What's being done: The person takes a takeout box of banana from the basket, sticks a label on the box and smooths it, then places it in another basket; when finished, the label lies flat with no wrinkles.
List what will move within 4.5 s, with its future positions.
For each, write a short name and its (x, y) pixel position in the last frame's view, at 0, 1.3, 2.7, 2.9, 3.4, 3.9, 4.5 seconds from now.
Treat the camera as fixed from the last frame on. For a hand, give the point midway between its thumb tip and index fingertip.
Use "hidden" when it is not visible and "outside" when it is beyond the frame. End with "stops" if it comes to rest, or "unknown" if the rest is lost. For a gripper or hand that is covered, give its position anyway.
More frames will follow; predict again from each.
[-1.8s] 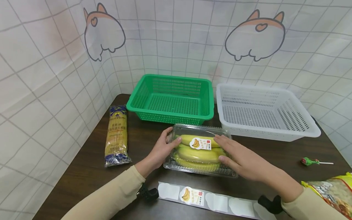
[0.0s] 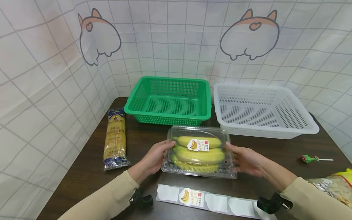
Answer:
clear plastic box of bananas: (199, 152) (213, 142) (279, 96) (284, 95) (288, 97) (290, 97) (294, 97)
left hand: (173, 140) (178, 127) (227, 131) (236, 126) (241, 128) (241, 127) (241, 130)
right hand: (222, 143) (236, 135) (309, 95) (316, 94) (321, 97) (322, 96) (326, 96)

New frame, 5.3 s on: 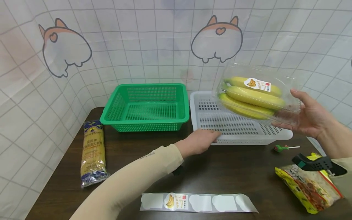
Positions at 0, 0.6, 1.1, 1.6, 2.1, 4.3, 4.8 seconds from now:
clear plastic box of bananas: (256, 95) (242, 102) (238, 107) (234, 111) (232, 114) (230, 119) (229, 118)
right hand: (279, 92) (259, 95) (250, 97) (245, 97) (244, 100) (251, 119) (250, 118)

